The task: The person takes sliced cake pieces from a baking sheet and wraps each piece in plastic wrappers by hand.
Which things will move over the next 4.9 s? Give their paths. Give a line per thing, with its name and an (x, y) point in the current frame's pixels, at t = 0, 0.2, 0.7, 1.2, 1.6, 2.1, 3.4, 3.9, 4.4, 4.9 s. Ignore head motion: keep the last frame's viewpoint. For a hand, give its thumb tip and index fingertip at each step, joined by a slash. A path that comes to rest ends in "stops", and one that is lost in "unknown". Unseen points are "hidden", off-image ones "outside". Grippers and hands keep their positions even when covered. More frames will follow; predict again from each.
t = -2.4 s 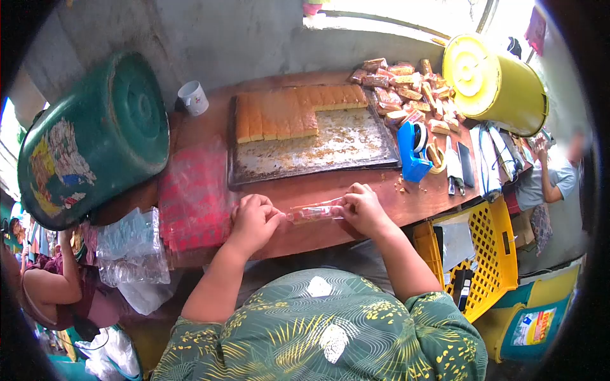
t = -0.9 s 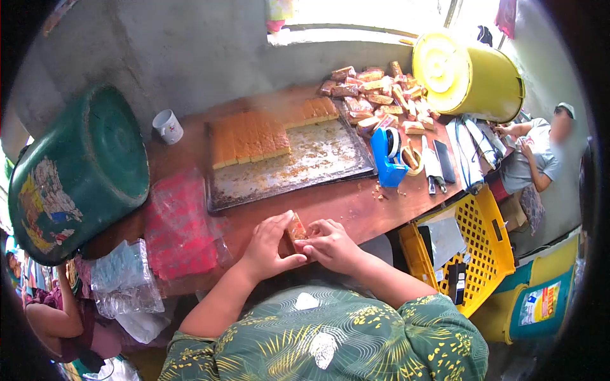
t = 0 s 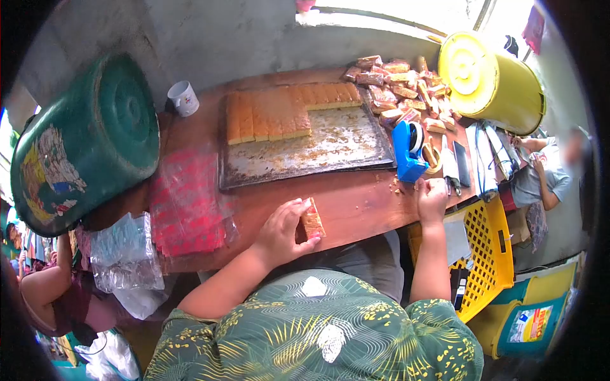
plastic-wrapped cake slice: (312, 219) (313, 219) (310, 217) (415, 49) hidden hidden hidden hidden hidden hidden
golden cake slice: (303, 124) (303, 124) (303, 124) (303, 124) (309, 122) (314, 114) (361, 178) (359, 175) (344, 186) (302, 209)
clear red-printed plastic wrapper: hidden hidden hidden hidden hidden hidden (191, 195) (182, 194) (299, 215) (299, 214)
left hand: (317, 238)/(308, 205) (317, 239)/(308, 206) (302, 200)/(301, 173) (295, 191)/(295, 180) (298, 193)/(297, 183) (281, 187)/(279, 182) (200, 201)/(197, 206) (171, 175)/(176, 166) (293, 232)/(282, 202) (290, 240)/(278, 205)
right hand: (418, 178)/(422, 187) (340, 231)/(342, 224) (311, 235)/(306, 193) (351, 113)/(357, 109) (312, 130)/(314, 102) (312, 129)/(320, 107) (357, 189)/(371, 171) (356, 189)/(373, 168) (342, 204)/(353, 176) (311, 221)/(305, 193)

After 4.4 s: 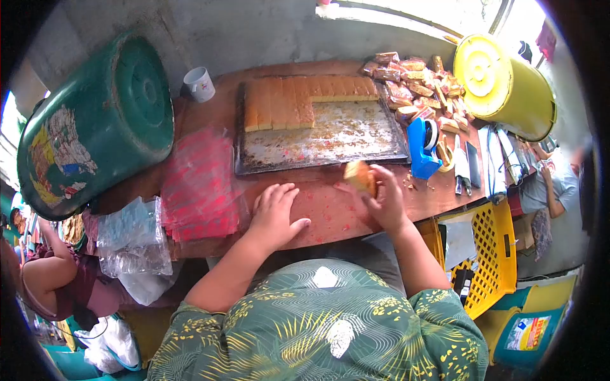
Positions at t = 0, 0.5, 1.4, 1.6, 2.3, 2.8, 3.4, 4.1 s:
golden cake slice: (360, 178) (317, 198) (327, 198) (327, 201) (322, 205) (326, 207) (327, 209) (335, 207)
clear red-printed plastic wrapper: (315, 205) (314, 203) (325, 194) (326, 199) (322, 203) (326, 206) (327, 209) (335, 206)
left hand: (307, 222)/(298, 190) (304, 229)/(294, 194) (319, 200)/(327, 172) (320, 205)/(328, 172) (299, 204)/(305, 197) (300, 206)/(294, 202) (304, 214)/(298, 210) (334, 225)/(335, 195)
right hand: (357, 195)/(369, 168) (325, 211)/(321, 182) (331, 197)/(334, 189) (334, 205)/(333, 197) (341, 202)/(338, 198) (352, 202)/(358, 197) (354, 212)/(349, 207) (341, 236)/(336, 223)

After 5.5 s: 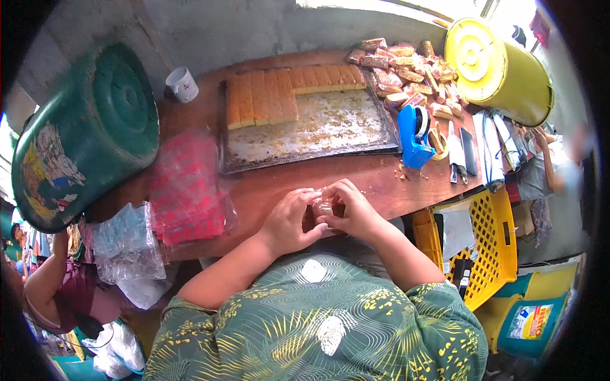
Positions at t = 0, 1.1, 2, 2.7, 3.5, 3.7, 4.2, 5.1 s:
golden cake slice: (291, 109) (287, 108) (335, 108) (357, 156) (366, 160) (314, 205) (389, 159) (381, 158)
clear red-printed plastic wrapper: hidden hidden hidden hidden (192, 180) (190, 180) (191, 173) (171, 165)
left hand: (326, 226)/(320, 193) (301, 185)/(299, 172) (241, 167)/(236, 163) (200, 182)/(195, 186) (195, 178)/(185, 184) (204, 177)/(193, 183) (203, 180)/(194, 181) (177, 149)/(180, 146)
right hand: (323, 223)/(323, 197) (289, 120)/(292, 92) (350, 115)/(340, 99) (362, 174)/(372, 152) (361, 176)/(378, 159) (323, 221)/(327, 189) (391, 173)/(401, 158) (386, 171)/(394, 155)

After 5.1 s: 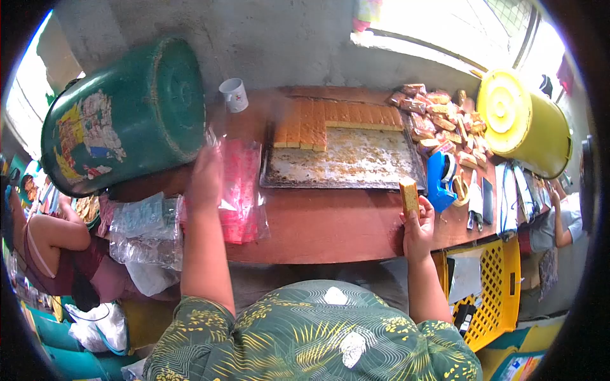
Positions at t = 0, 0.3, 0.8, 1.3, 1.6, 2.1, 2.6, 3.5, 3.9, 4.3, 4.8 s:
golden cake slice: (409, 197) (408, 198) (336, 215) (341, 217) (341, 217) (336, 224) (334, 229) (329, 213) (330, 221) (334, 221) (338, 220)
clear red-printed plastic wrapper: (217, 167) (343, 223) (334, 226) (338, 222) (344, 215) (335, 225) (331, 228) (325, 225) (329, 225) (332, 217) (337, 215)
clear red-printed plastic wrapper: hidden hidden hidden hidden (346, 196) (330, 203) (257, 198) (225, 182) stops
left hand: (226, 153)/(229, 151) (348, 253)/(349, 234) (319, 247)/(311, 216) (311, 193)/(306, 175) (326, 196)/(319, 192) (325, 194)/(302, 198) (287, 197)/(278, 170) (307, 256)/(303, 215) (307, 256)/(304, 215) (326, 185)/(316, 165) (338, 220)/(346, 191)
right hand: (412, 209)/(420, 196) (409, 212)/(418, 197) (347, 228)/(349, 201) (357, 242)/(368, 214) (356, 242)/(364, 219) (351, 240)/(357, 215) (352, 240)/(355, 212) (340, 228)/(334, 207) (344, 232)/(337, 208) (352, 272)/(343, 258) (346, 217)/(349, 210)

